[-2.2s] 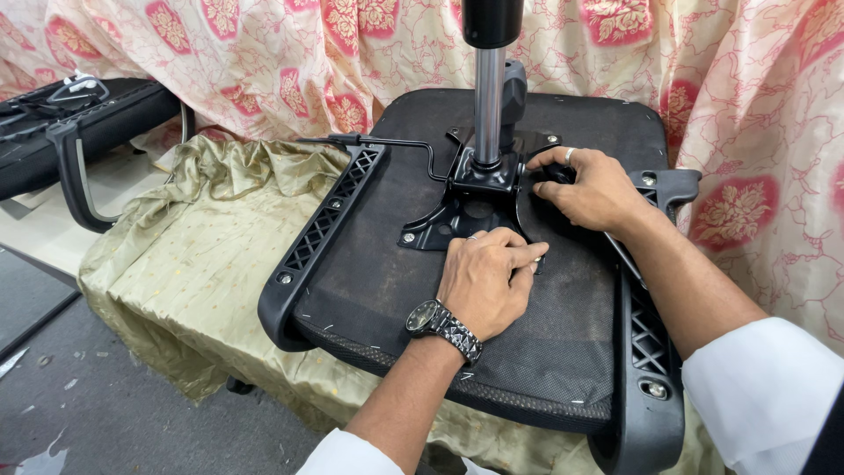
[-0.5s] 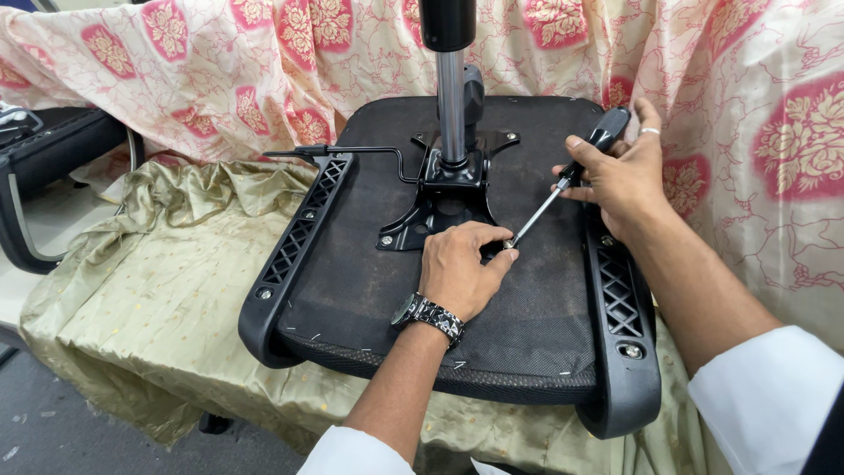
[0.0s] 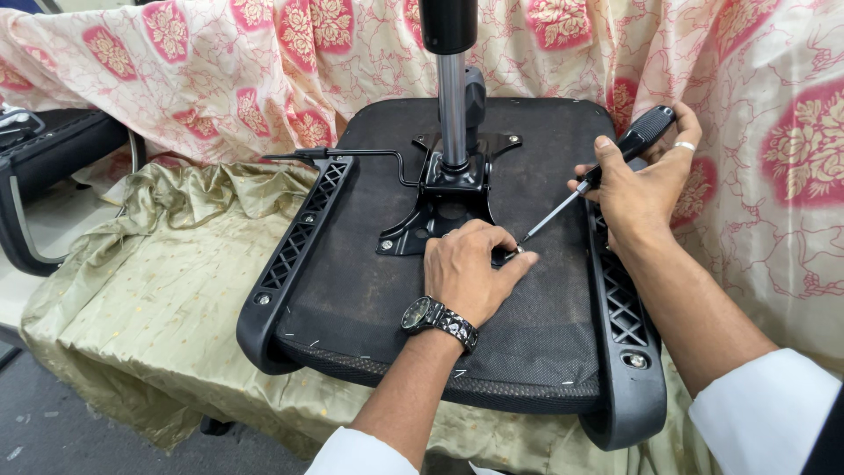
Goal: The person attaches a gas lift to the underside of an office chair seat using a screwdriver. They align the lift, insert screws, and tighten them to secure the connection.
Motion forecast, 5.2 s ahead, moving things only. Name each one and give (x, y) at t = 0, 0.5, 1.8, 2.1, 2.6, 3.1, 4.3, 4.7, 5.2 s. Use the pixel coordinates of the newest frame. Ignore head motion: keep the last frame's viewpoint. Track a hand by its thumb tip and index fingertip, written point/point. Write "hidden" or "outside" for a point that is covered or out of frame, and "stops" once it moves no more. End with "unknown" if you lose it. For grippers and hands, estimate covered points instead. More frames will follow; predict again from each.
black-handled screwdriver: (596, 175) (594, 178) (577, 154) (553, 149) (538, 149) (528, 144) (537, 150) (541, 149) (535, 152)
right hand: (600, 145)/(669, 107) (593, 150)/(655, 113) (564, 162)/(664, 67) (532, 158)/(594, 45) (523, 149)/(571, 48) (509, 146)/(541, 62) (530, 126)/(570, 57) (515, 131)/(564, 63) (516, 135)/(556, 61)

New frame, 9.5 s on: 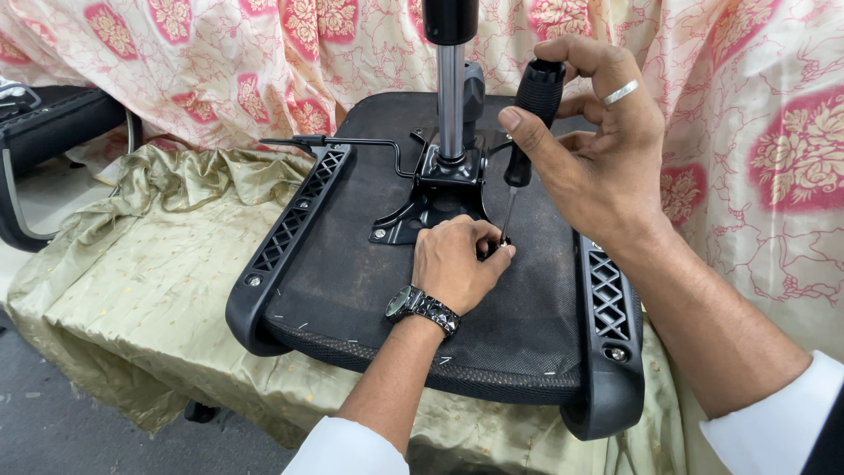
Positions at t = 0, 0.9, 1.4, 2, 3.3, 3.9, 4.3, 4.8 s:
black-handled screwdriver: (526, 145) (533, 144) (530, 143) (536, 147) (507, 140) (517, 142) (534, 144) (553, 153)
right hand: (513, 112)/(548, 58) (520, 106)/(549, 57) (529, 114)/(555, 56) (526, 121)/(576, 63) (500, 129)/(535, 55) (507, 127)/(552, 64) (523, 139)/(573, 67) (546, 146)/(598, 77)

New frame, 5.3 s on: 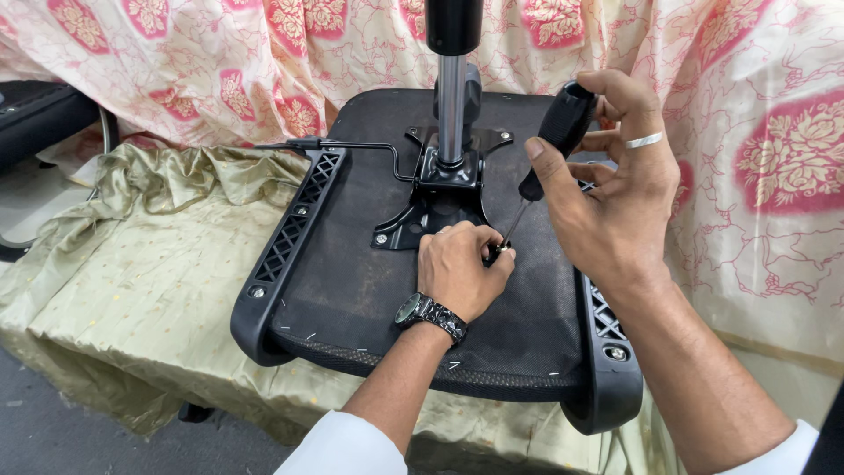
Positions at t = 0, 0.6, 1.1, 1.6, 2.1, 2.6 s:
black-handled screwdriver: (547, 160) (538, 153) (531, 153) stops
right hand: (539, 145)/(587, 87) (533, 137)/(575, 79) (536, 144)/(569, 81) (528, 141)/(563, 79) (512, 134)/(556, 84) (528, 142)/(564, 79)

